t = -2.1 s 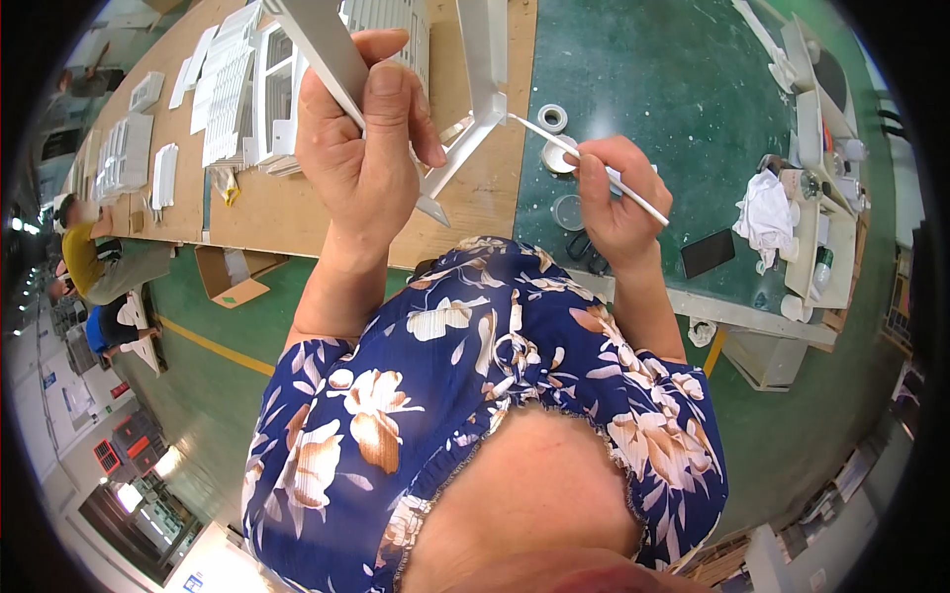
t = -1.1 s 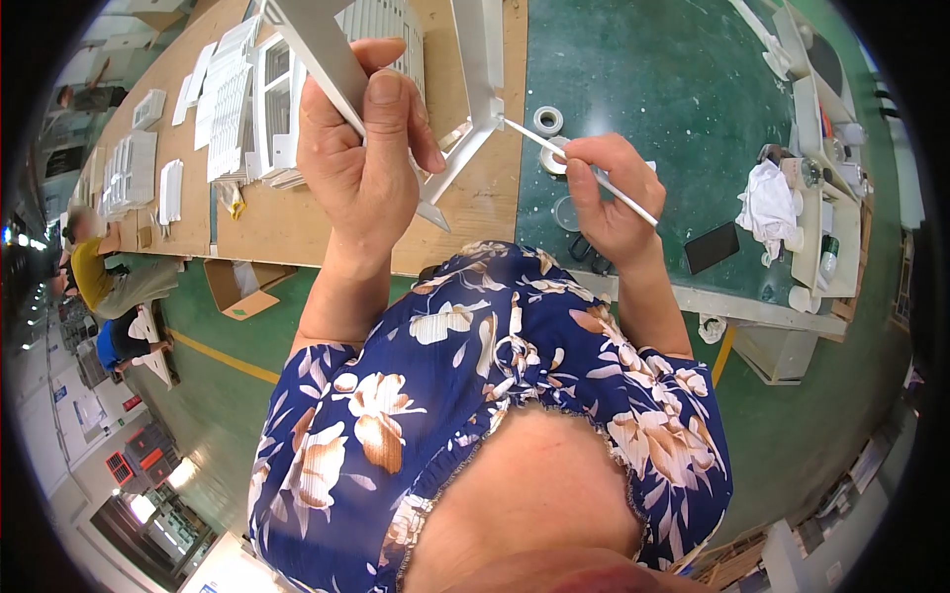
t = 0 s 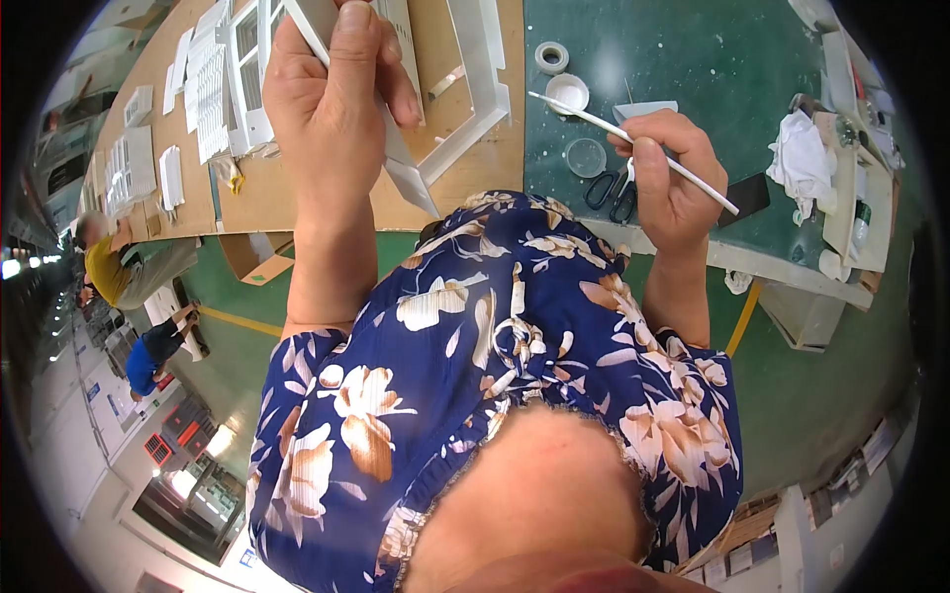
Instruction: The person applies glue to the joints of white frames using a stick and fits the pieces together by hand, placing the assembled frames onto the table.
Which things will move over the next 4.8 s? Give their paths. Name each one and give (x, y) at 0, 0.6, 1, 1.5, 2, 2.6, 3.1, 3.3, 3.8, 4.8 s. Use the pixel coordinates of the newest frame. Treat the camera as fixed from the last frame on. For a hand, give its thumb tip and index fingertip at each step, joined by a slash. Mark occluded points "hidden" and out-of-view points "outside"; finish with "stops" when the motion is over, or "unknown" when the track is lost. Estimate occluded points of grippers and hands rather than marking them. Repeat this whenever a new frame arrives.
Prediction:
white rectangular frame: (472, 42) (488, 35) outside outside (459, 27) (468, 22) (471, 7) (473, 6) hidden outside
thin white glue stick: (635, 142) (611, 142) (698, 132) (835, 71) (791, 7) outside (775, 1) outside (902, 227) (742, 27)
left hand: (348, 5)/outside outside outside outside outside outside outside outside unknown
right hand: (643, 137)/(636, 126) (599, 133)/(602, 132) (714, 132)/(703, 124) (848, 75)/(834, 62) outside outside outside outside (912, 255)/(907, 217) outside

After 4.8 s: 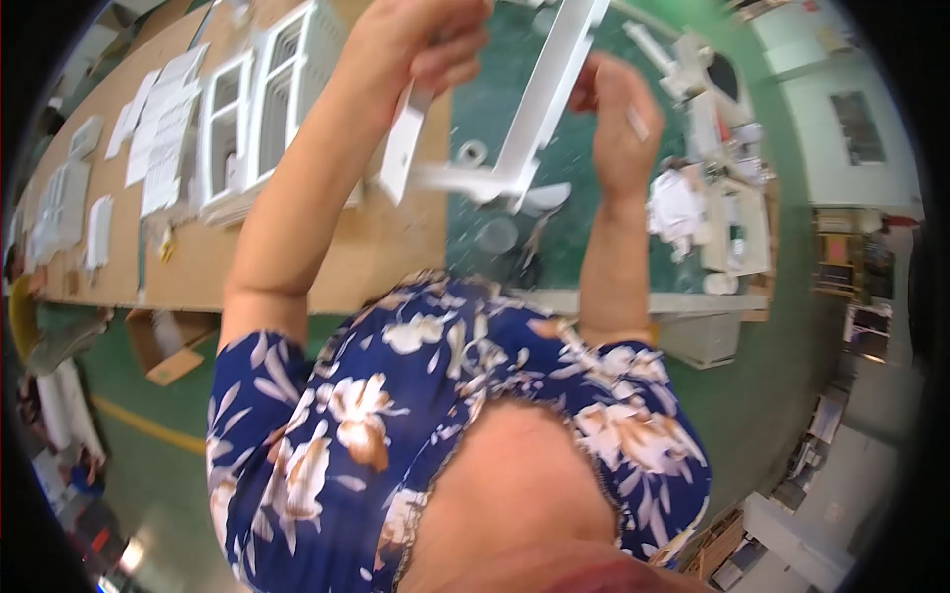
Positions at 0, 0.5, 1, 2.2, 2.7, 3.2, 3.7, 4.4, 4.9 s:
white rectangular frame: (552, 67) (461, 84) (425, 78) (404, 107) (392, 92) (354, 114) (362, 104) hidden hidden
thin white glue stick: (629, 113) (555, 59) (523, 57) (511, 190) (582, 174) (486, 185) (482, 185) stops
left hand: outside (351, 11)/outside (348, 17)/outside (284, 91)/(304, 23) (326, 65)/(335, 8) (279, 79)/outside (338, 56)/(312, 6) unknown
right hand: (609, 69)/(582, 60) (499, 32)/(500, 29) (520, 41)/(509, 26) (507, 183)/(507, 186) (612, 170)/(594, 165) (489, 178)/(486, 178) (479, 177)/(477, 182) (478, 183)/(472, 180) (484, 187)/(477, 182)

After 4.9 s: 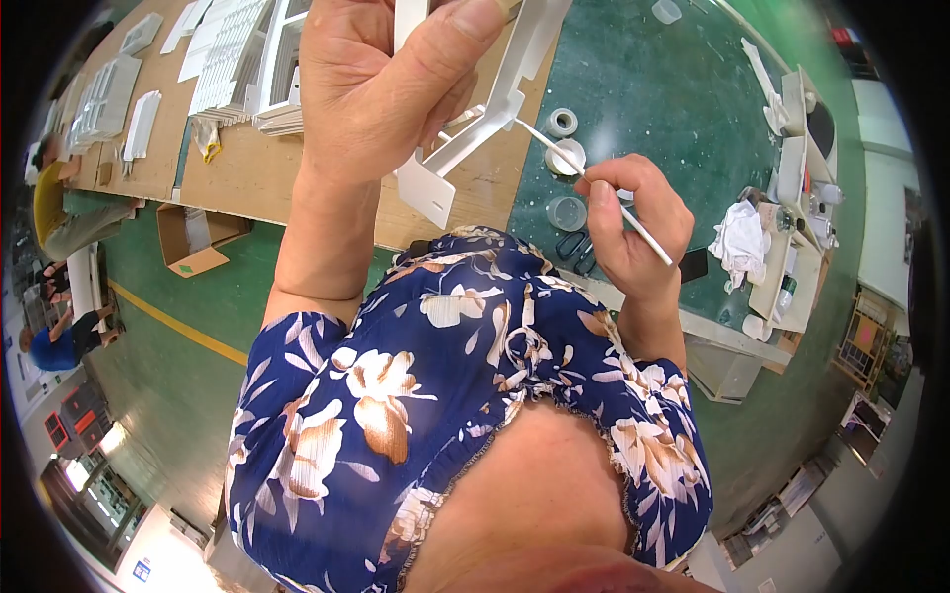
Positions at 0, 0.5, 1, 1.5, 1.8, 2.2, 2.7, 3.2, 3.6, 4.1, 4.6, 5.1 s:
white rectangular frame: hidden (530, 40) (512, 20) (509, 9) (553, 9) (622, 18) outside (682, 25) (642, 14) outside (564, 75) (586, 146)
thin white glue stick: (597, 187) (634, 183) (626, 102) (632, 158) (623, 158) (645, 177) (641, 183) (647, 188) (654, 193) (691, 170) (606, 161) (609, 165)
right hand: (602, 182)/(596, 174) (636, 187)/(634, 181) (628, 82)/(623, 88) (664, 158)/(640, 159) (643, 152)/(624, 154) (664, 170)/(650, 172) (642, 178)/(637, 171) (645, 181)/(642, 177) (665, 191)/(657, 188) (719, 184)/(698, 167) (610, 157)/(606, 159) (609, 163)/(608, 160)

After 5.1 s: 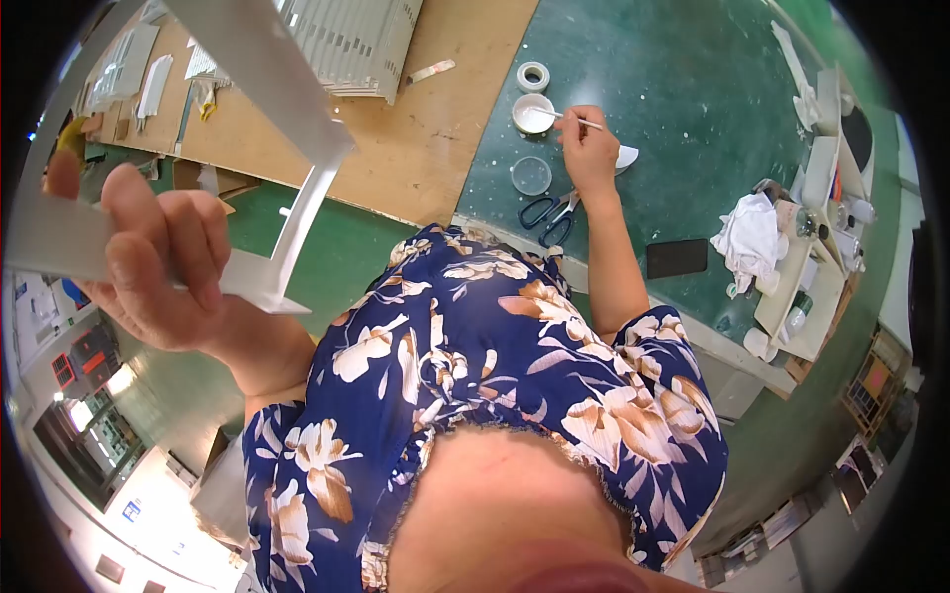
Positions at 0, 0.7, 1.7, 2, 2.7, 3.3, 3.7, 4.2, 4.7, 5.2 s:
white rectangular frame: (260, 59) (147, 224) (148, 202) (162, 191) (236, 111) outside outside outside outside outside
thin white glue stick: (568, 119) (465, 204) (482, 206) (463, 210) (609, 182) (796, 224) (760, 305) (748, 231) (743, 250) (760, 283)
left hand: (111, 251)/(85, 142) (113, 267)/(72, 187) (107, 256)/(68, 167) (91, 233)/(67, 149) (88, 165)/(94, 65) unknown
right hand: (566, 115)/(568, 113) (479, 209)/(491, 191) (484, 209)/(496, 197) (464, 211)/(472, 196) (650, 225)/(655, 193) (807, 262)/(804, 224) (794, 367)/(790, 310) (791, 245)/(771, 218) (779, 246)/(757, 231) (797, 288)/(788, 266)

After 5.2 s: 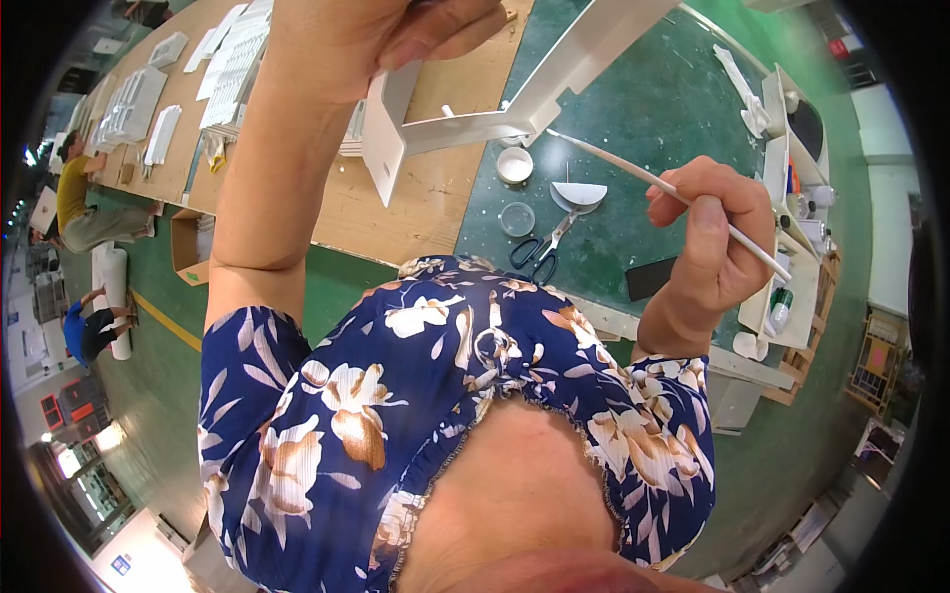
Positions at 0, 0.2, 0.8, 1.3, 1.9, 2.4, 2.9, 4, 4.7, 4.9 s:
white rectangular frame: (582, 47) (587, 46) (584, 44) (595, 39) (679, 51) (679, 21) outside outside (607, 34) (564, 18)
thin white glue stick: (677, 194) (668, 190) (645, 184) (658, 194) (793, 207) (803, 199) (661, 161) (702, 143) hidden hidden
right hand: (701, 188)/(691, 178) (693, 184)/(681, 175) (649, 176)/(641, 178) (658, 185)/(653, 182) (817, 246)/(808, 218) (802, 187)/(773, 145) (702, 183)/(683, 166) (728, 132)/(701, 131) (655, 58)/(628, 54) (596, 62)/(586, 81)

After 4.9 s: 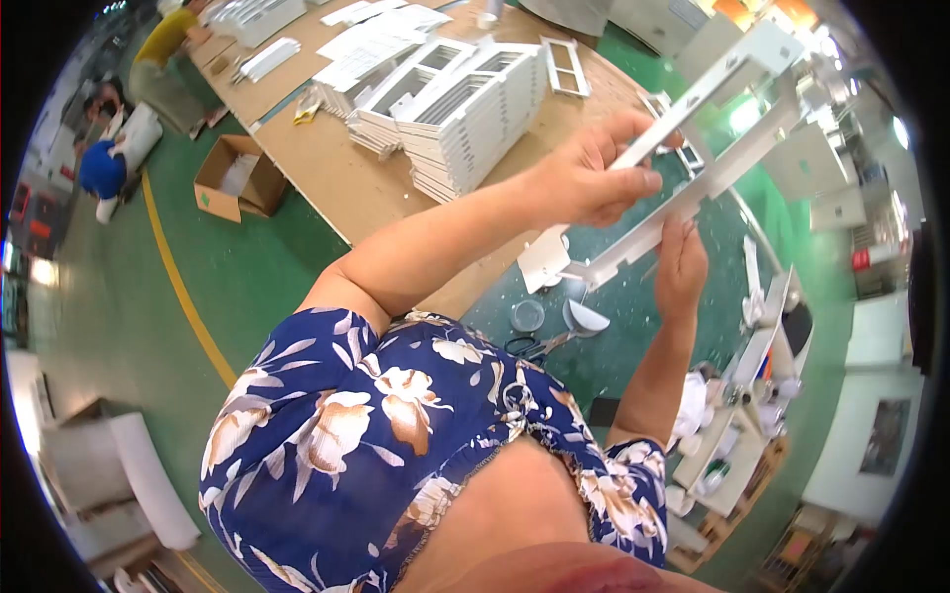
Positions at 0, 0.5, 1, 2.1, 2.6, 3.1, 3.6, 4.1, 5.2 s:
white rectangular frame: (683, 185) (476, 75) (468, 78) (476, 79) stops
thin white glue stick: hidden hidden hidden (598, 203) (648, 258) (663, 270) (677, 313) (682, 302) (664, 315)
white rectangular frame: hidden hidden (606, 174) (606, 174) (606, 174) (606, 174) (606, 174) (606, 174) (604, 200)
left hand: (654, 181)/(678, 145) (453, 46)/(447, 54) (447, 63)/(446, 74) outside (488, 23)/outside (519, 89)/outside (621, 98)/(642, 6) (589, 192)/(599, 182) (590, 190)/(579, 187)
right hand: (674, 218)/(659, 228) (520, 78)/(528, 98) (494, 77)/(505, 93) (624, 152)/(613, 174) (682, 216)/(661, 232) (703, 232)/(680, 240) (712, 318)/(690, 316) (698, 314)/(688, 306) (679, 322)/(666, 317)

